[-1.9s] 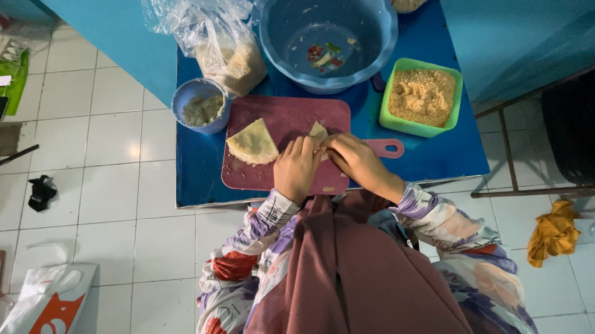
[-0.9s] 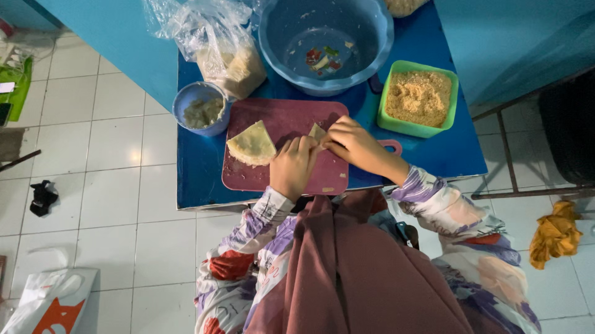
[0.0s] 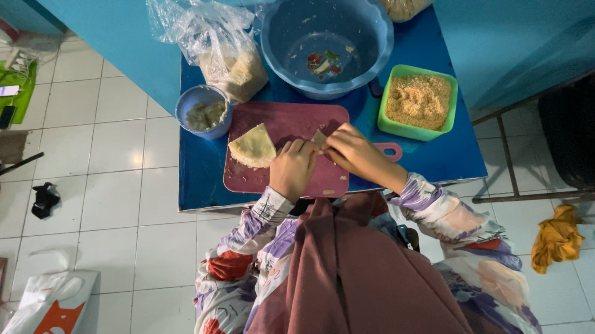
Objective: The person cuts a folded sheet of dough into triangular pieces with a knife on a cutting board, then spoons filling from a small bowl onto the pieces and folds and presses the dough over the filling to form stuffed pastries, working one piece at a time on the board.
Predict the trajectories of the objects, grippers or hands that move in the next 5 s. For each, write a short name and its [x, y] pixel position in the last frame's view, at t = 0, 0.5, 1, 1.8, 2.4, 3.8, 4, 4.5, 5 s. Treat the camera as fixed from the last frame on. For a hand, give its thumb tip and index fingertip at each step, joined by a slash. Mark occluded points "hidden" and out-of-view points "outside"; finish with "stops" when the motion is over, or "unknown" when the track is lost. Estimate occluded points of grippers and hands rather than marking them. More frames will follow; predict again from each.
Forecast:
small rolled pastry wrapper: [320, 141] [320, 141] [321, 143] [321, 137] [316, 133] [322, 59] stops
triangular pastry wrapper: [252, 145] [252, 145] [252, 145] [252, 145] [249, 138] [255, 141] [219, 127] [309, 147] [315, 152]
left hand: [315, 152]/[314, 151] [318, 155]/[311, 150] [316, 151]/[312, 150] [315, 147]/[313, 124] [284, 159]/[275, 141] [244, 137]/[241, 133] [204, 120]/[200, 114] [330, 147]/[329, 148] [291, 142]/[289, 130]
right hand: [328, 155]/[326, 148] [328, 155]/[326, 145] [326, 156]/[326, 147] [334, 152]/[325, 131] [321, 142]/[316, 120] [290, 162]/[273, 149] [289, 161]/[274, 150] [347, 150]/[348, 140] [314, 130]/[304, 119]

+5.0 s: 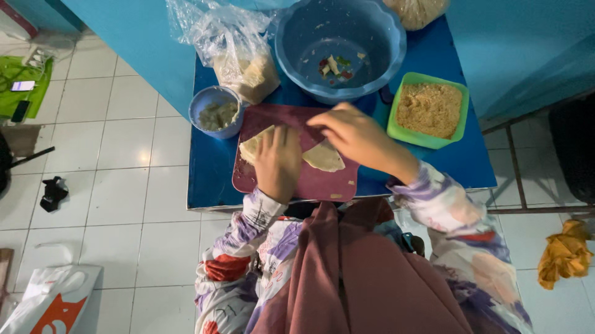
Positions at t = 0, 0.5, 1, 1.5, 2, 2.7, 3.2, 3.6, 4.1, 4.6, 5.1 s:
left hand: [299, 145]/[298, 133] [327, 171]/[331, 162] [331, 171]/[334, 163] [328, 176]/[332, 157] [324, 176]/[332, 157] stops
right hand: [322, 134]/[313, 123] [237, 121]/[217, 114] [236, 122]/[219, 116] [319, 136]/[293, 109] [352, 154]/[332, 132] [343, 160]/[325, 142] [353, 161]/[330, 140] [355, 150]/[333, 132] [344, 166]/[325, 152] [353, 167]/[334, 143] [356, 159]/[347, 149]

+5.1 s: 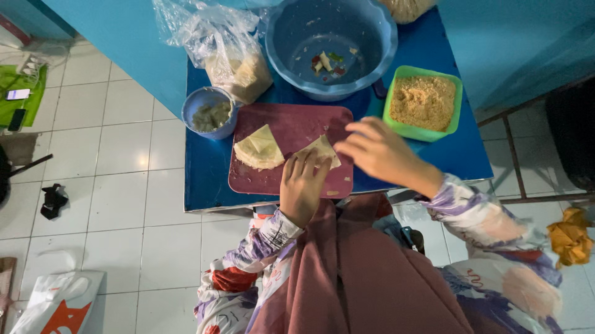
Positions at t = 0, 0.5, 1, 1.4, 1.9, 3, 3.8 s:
left hand: [318, 175]/[326, 157] [331, 170]/[331, 162] [312, 162]/[308, 159] [313, 166]/[304, 164] [322, 167]/[304, 165] [325, 165]/[319, 156] [324, 165]/[321, 155]
right hand: [353, 155]/[343, 145] [418, 113]/[415, 106] [421, 100]/[426, 100] [358, 142]/[356, 137] [330, 168]/[324, 158] [339, 159]/[346, 153] [340, 160]/[340, 154]

